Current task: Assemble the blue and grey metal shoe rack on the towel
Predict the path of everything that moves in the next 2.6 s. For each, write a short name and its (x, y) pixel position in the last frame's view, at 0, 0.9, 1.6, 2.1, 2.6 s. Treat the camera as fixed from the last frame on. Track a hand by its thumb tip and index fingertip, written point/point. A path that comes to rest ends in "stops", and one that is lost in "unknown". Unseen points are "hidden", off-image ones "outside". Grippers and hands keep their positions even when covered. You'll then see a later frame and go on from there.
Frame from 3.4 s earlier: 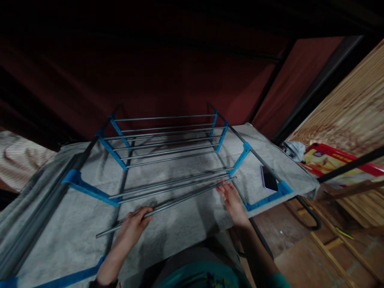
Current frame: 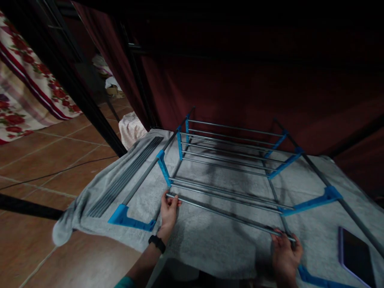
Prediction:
right hand: (281, 235)/(292, 236) (281, 232)/(290, 230) (282, 231)/(291, 230) (282, 229)/(289, 228) (287, 225)/(295, 228)

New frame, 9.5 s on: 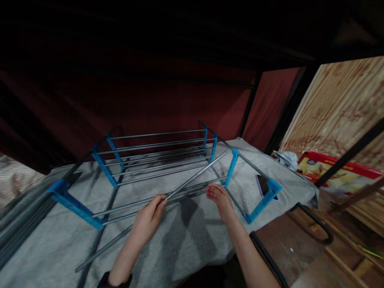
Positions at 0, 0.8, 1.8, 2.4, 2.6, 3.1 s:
grey metal rod: (166, 199) (165, 211) (167, 207) (175, 202) (178, 202) (185, 200)
left hand: (166, 202)/(167, 201) (168, 211)/(170, 208) (154, 214)/(155, 212) (131, 217)/(133, 216) (119, 219)/(120, 218) (111, 218)/(104, 216)
right hand: (211, 187)/(210, 186) (220, 181)/(220, 183) (225, 179)/(226, 185) (230, 179)/(232, 185) (235, 180)/(237, 187) (239, 187)/(239, 186)

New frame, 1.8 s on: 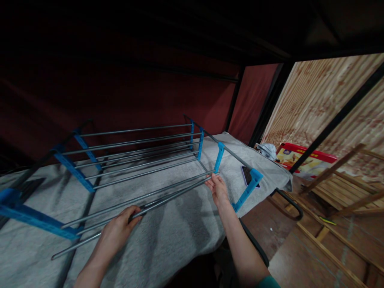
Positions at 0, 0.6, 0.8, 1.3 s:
grey metal rod: (153, 207) (161, 201) (165, 200) (172, 198)
left hand: (138, 216)/(139, 214) (111, 222)/(114, 220) (97, 226)/(99, 225) (85, 227)/(76, 225)
right hand: (212, 173)/(214, 179) (217, 173)/(219, 178) (221, 174)/(224, 179) (226, 179)/(225, 179)

